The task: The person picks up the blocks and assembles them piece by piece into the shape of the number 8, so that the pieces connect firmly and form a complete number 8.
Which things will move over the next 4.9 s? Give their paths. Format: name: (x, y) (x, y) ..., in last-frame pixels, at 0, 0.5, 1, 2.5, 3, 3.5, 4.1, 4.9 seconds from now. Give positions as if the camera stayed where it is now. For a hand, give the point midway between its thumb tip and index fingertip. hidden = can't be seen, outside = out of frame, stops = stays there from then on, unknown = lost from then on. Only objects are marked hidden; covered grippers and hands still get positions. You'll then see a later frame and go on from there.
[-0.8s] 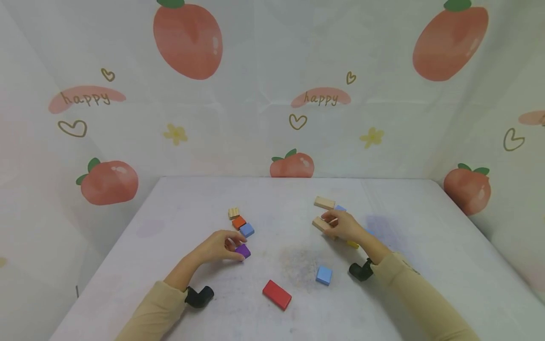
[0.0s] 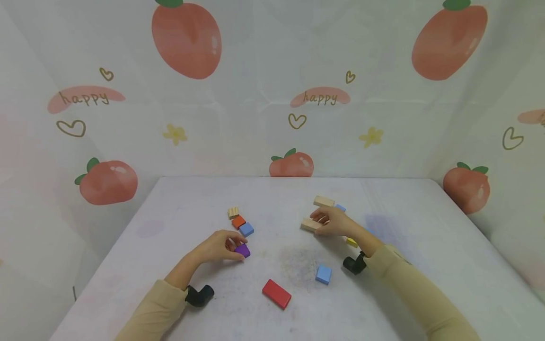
long plain wooden block: (313, 226) (303, 231) (298, 233) stops
purple cube: (243, 251) (243, 251) (243, 251) (245, 250) (259, 242) (270, 232) (274, 227) (276, 226)
left hand: (242, 253) (242, 253) (242, 254) (244, 252) (257, 244) (268, 234) (274, 228) (276, 227)
right hand: (312, 226) (301, 231) (295, 234) (300, 237) stops

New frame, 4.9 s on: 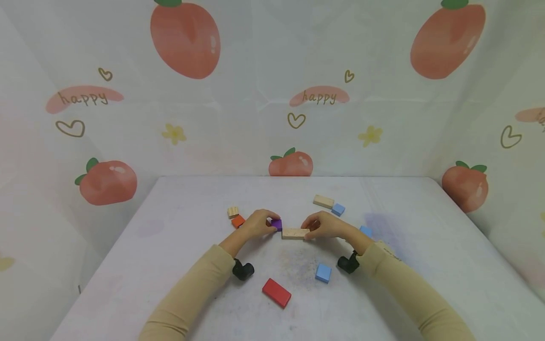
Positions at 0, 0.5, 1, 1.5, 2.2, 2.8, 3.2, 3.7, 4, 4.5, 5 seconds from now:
light blue cube: (247, 229) (247, 229) (247, 229) (247, 229) (247, 229) (246, 229) (246, 229) (247, 230) (256, 233) (269, 241) (276, 242)
left hand: (276, 226) (276, 226) (276, 226) (273, 222) (246, 225) (242, 232) (241, 231) (242, 233) (250, 235) (265, 242) (272, 245)

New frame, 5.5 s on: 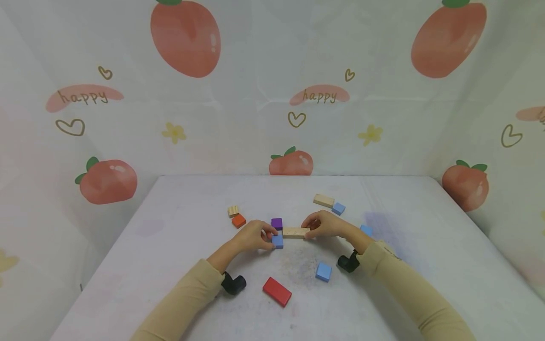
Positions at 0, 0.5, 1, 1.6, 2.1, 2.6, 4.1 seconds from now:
yellow cube: hidden hidden hidden hidden (353, 237) (353, 237) (338, 229)
right hand: (302, 235) (302, 234) (302, 235) (303, 233) (327, 222) (346, 232) (333, 229)

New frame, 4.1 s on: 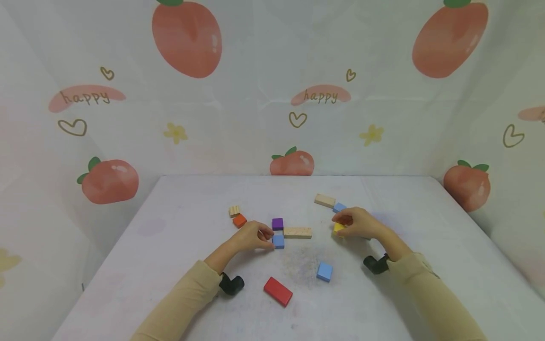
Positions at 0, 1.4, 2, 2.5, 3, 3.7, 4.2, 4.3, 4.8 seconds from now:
yellow cube: (339, 229) (321, 223) (317, 223) stops
right hand: (334, 229) (316, 225) (311, 225) (309, 225) (309, 226) (310, 225) (311, 225) (311, 225) (321, 223)

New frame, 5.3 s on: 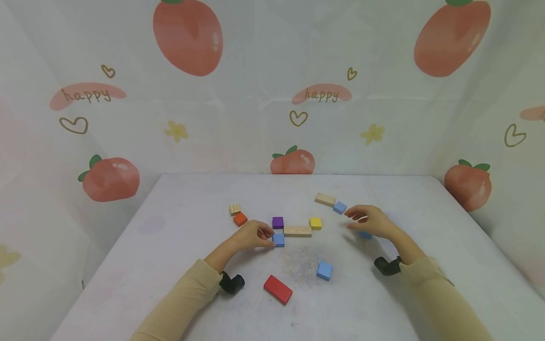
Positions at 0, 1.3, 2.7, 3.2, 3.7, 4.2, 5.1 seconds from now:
light blue cube: (366, 234) (366, 231) (341, 233) (328, 234) (323, 238) (321, 239) (318, 241)
right hand: (345, 222) (366, 234) (339, 234) (328, 236) (323, 239) (319, 242) (317, 243)

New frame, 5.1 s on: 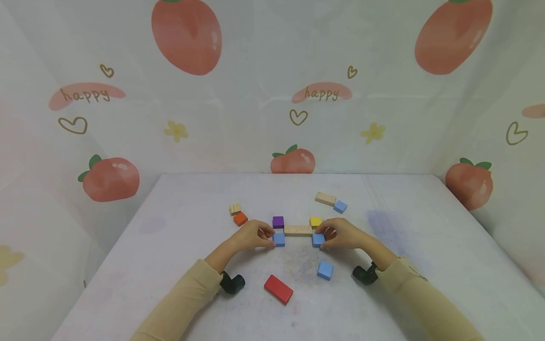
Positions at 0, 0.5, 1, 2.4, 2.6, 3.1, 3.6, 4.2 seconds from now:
right hand: (317, 243) (317, 243) (317, 243) (324, 240) (324, 246) (327, 263) (327, 272) (328, 275)

